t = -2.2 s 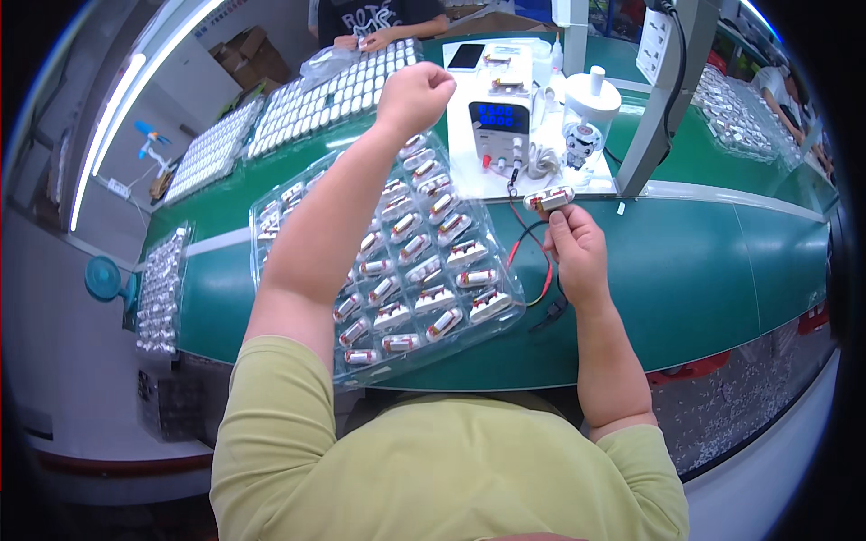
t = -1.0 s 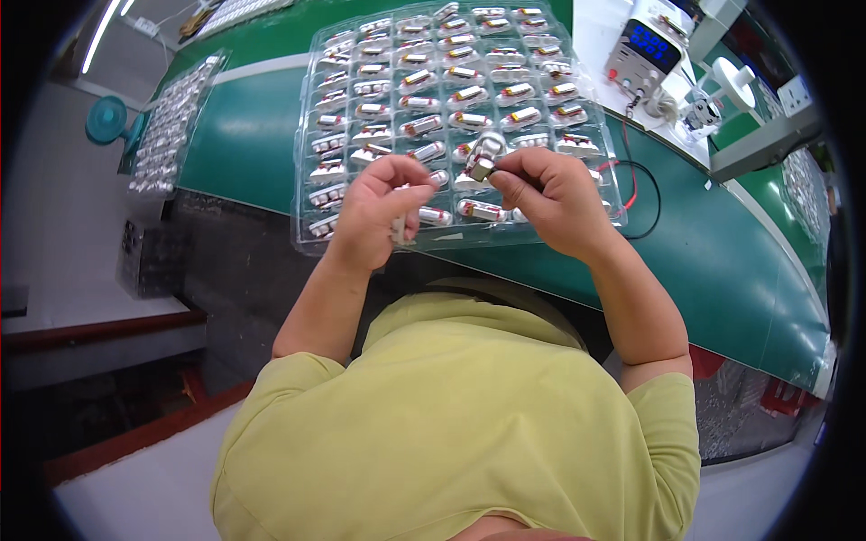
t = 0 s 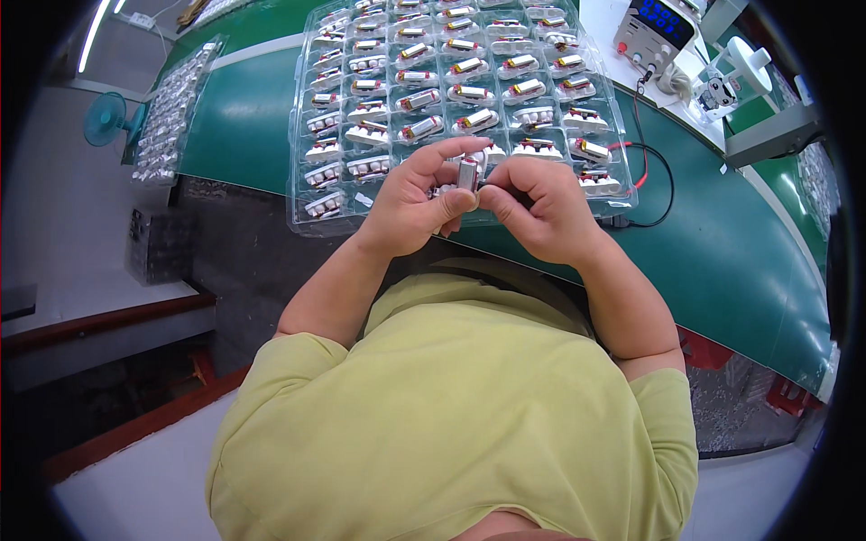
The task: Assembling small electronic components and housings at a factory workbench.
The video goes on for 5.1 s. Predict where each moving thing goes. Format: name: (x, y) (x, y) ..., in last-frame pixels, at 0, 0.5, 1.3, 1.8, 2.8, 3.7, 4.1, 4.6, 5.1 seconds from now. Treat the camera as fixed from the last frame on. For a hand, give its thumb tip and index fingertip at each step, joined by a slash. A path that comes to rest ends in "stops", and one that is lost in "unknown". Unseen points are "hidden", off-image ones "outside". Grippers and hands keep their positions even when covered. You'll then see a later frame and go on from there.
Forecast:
white battery module: (470, 173) (459, 191) (370, 199) stops
white battery module: (441, 193) (434, 202) (446, 192) (454, 185) (469, 186) (483, 153) (490, 142) (481, 162) (479, 166)
white battery module: (368, 166) (368, 166) (368, 166) (368, 166) (368, 166) (371, 162) (397, 161) (455, 175) (452, 176)
left hand: (475, 197)/(480, 144) (461, 215)/(474, 170) (359, 201)/(362, 182) (425, 114)/(484, 135) (459, 122)/(503, 141) (369, 168)/(361, 161) (382, 146)/(401, 120) (490, 190)/(501, 138) (486, 192)/(494, 137)
right hand: (488, 194)/(496, 196) (473, 204)/(484, 206) (508, 156)/(512, 169) (478, 192)/(487, 201) (483, 195)/(495, 202) (506, 162)/(511, 151) (507, 166)/(517, 168) (496, 181)/(507, 185) (497, 180)/(507, 185)

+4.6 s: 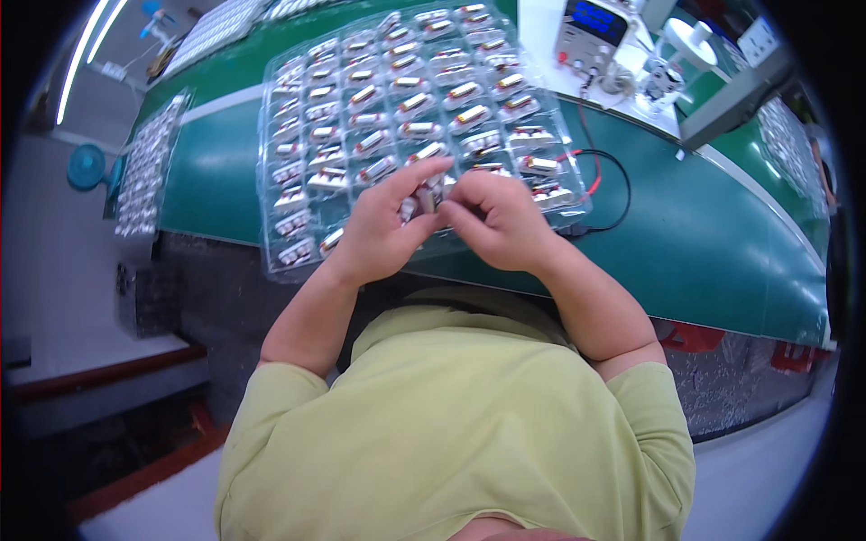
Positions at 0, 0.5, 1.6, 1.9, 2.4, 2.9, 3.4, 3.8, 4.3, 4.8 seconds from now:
white battery module: (433, 193) (431, 198) (437, 192) (434, 201) (434, 201) (428, 190) (441, 181) (450, 174) (517, 160) outside
white battery module: (407, 210) (405, 211) (408, 212) (407, 218) (410, 218) (401, 216) (412, 204) (423, 189) (505, 154) (468, 172)
red and black test cable: (626, 185) (628, 186) (627, 183) (622, 183) (630, 187) (629, 188) (635, 186) (640, 194) (641, 177) (595, 126)
left hand: (445, 219)/(448, 168) (441, 221)/(441, 168) (443, 216)/(440, 163) (445, 223)/(444, 174) (449, 229)/(442, 177) (442, 220)/(426, 165) (449, 213)/(439, 161) (451, 206)/(455, 153) (510, 168)/(526, 130) outside
right hand: (448, 210)/(460, 211) (449, 209)/(460, 211) (451, 212)/(467, 212) (448, 224)/(463, 221) (445, 225)/(461, 224) (449, 209)/(460, 211) (457, 203)/(470, 206) (465, 197)/(474, 199) (536, 173)/(542, 179) (602, 136)/(596, 151)

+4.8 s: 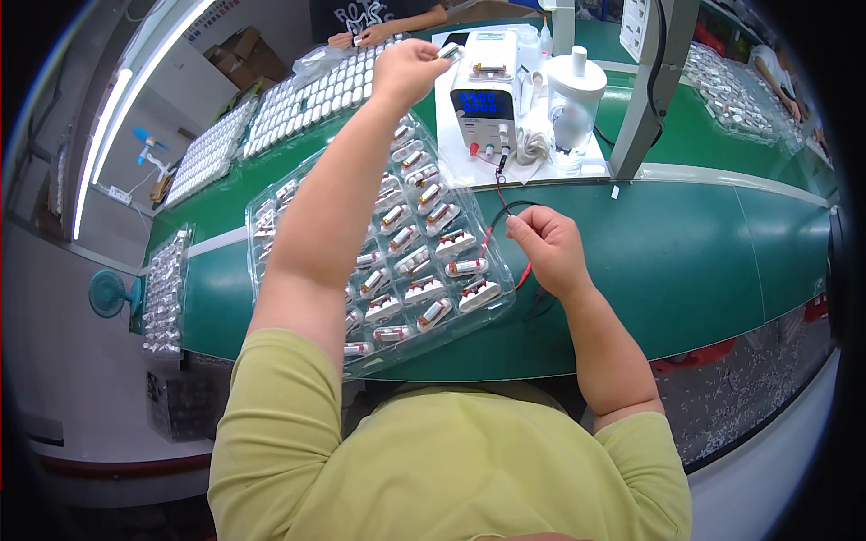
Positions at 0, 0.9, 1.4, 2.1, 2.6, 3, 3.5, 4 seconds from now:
white battery module: (389, 298) (358, 328) (357, 351) (348, 334) (343, 323) (338, 322) (348, 299) (313, 315)
white battery module: (306, 312) (306, 312) (306, 312) (306, 312) (314, 308) (316, 312) (320, 326) hidden
red and black test cable: (503, 212) (480, 254) (484, 278) (487, 277) (485, 267) (473, 270) (500, 258) (501, 260)
left hand: (448, 66)/(438, 57) (343, 267)/(369, 286) (341, 288)/(378, 305) (354, 299)/(398, 316) (314, 301)/(302, 303) (312, 314)/(308, 304) (309, 317)/(312, 303) (327, 320)/(323, 292)
right hand: (511, 220)/(512, 234) (420, 312)/(429, 323) (375, 350)/(386, 350) (389, 352)/(401, 355) (373, 325)/(375, 318) (369, 320)/(369, 312) (367, 302)/(379, 310) (370, 320)/(386, 325)

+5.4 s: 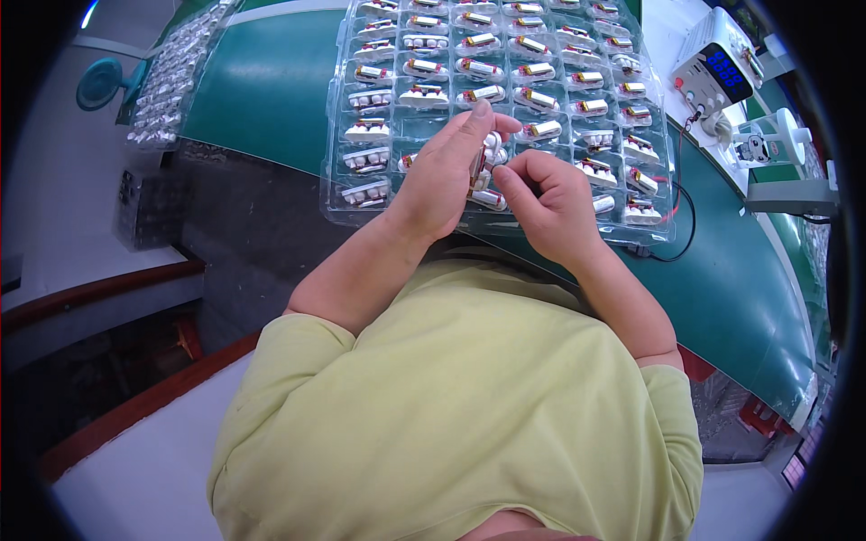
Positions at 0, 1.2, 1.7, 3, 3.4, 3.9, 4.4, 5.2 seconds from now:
white battery module: (487, 160) (503, 171) hidden (517, 169) (533, 204) (550, 230) (563, 247) (593, 236)
red and black test cable: (691, 216) (692, 220) (700, 231) (685, 248) (685, 247) (686, 247) (690, 255) (688, 258)
left hand: (468, 105)/(516, 124) (489, 114)/(527, 134) (487, 130)/(516, 138) (498, 124)/(528, 134) (517, 154)/(542, 162) (538, 191)/(555, 189) (555, 213)/(569, 204) (557, 222)/(568, 206)
right hand: (498, 177)/(505, 186) (504, 183)/(516, 195) (503, 182)/(509, 188) (502, 186)/(513, 194) (515, 211)/(524, 215) (523, 236)/(527, 236) (532, 250)/(540, 253) (527, 246)/(533, 244)

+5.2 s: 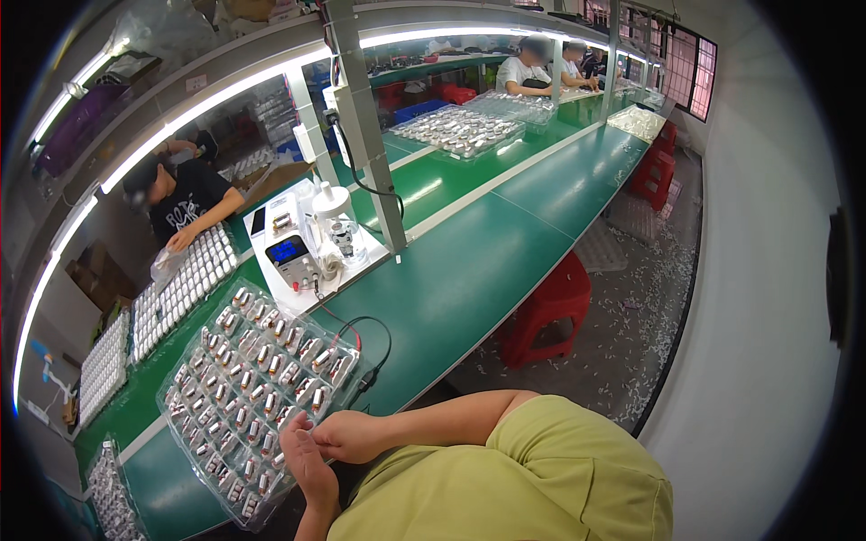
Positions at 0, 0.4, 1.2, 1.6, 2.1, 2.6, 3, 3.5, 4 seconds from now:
white battery module: (305, 420) (303, 410) (267, 388) (270, 385) (272, 392) (278, 396) (278, 412) (276, 410) (278, 418)
white battery module: (223, 440) (223, 440) (229, 438) (216, 435) (250, 425) (265, 429) (276, 424) stops
red and black test cable: (387, 337) (354, 332) (347, 325) (346, 323) (344, 325) (353, 321) (342, 324) stops
left hand: (294, 432)/(305, 418) (279, 424)/(285, 414) (230, 436)/(220, 444) (204, 436)/(208, 433) (241, 431)/(245, 406) (262, 426)/(262, 415) (302, 420)/(280, 390) (302, 419)/(285, 392) (299, 426)/(287, 401)
right hand: (316, 454)/(325, 449) (323, 396)/(333, 409) (293, 386)/(291, 380) (291, 388)/(294, 386) (288, 384)/(302, 398) (291, 393)/(306, 403) (296, 405)/(308, 405) (299, 409)/(305, 404) (299, 415)/(310, 411)

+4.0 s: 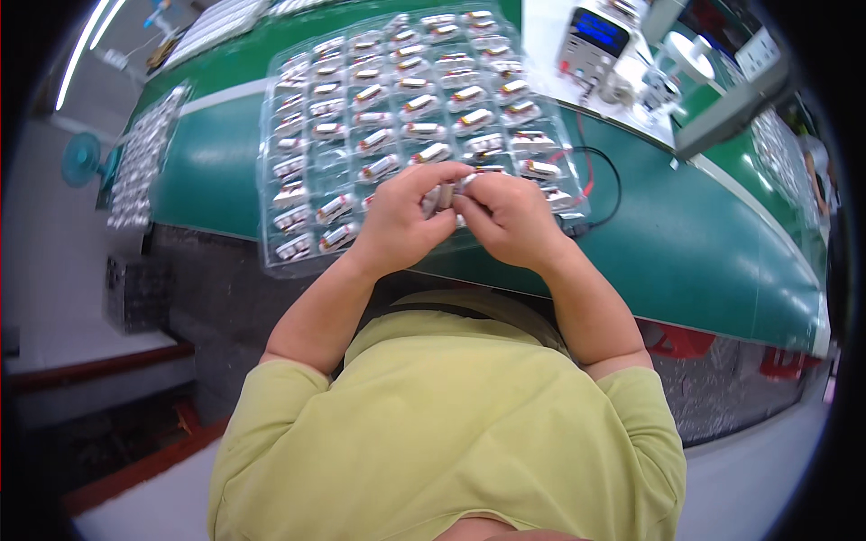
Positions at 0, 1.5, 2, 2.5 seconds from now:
white battery module: (448, 195) (330, 180) hidden hidden
red and black test cable: (617, 179) (613, 182) (610, 207) (627, 202)
left hand: (450, 211)/(466, 174) (446, 160)/(476, 164) (444, 156)/(461, 146) (331, 113)/(335, 101)
right hand: (465, 203)/(479, 209) (456, 206)/(463, 215) (445, 201)/(453, 203) (545, 173)/(546, 185)

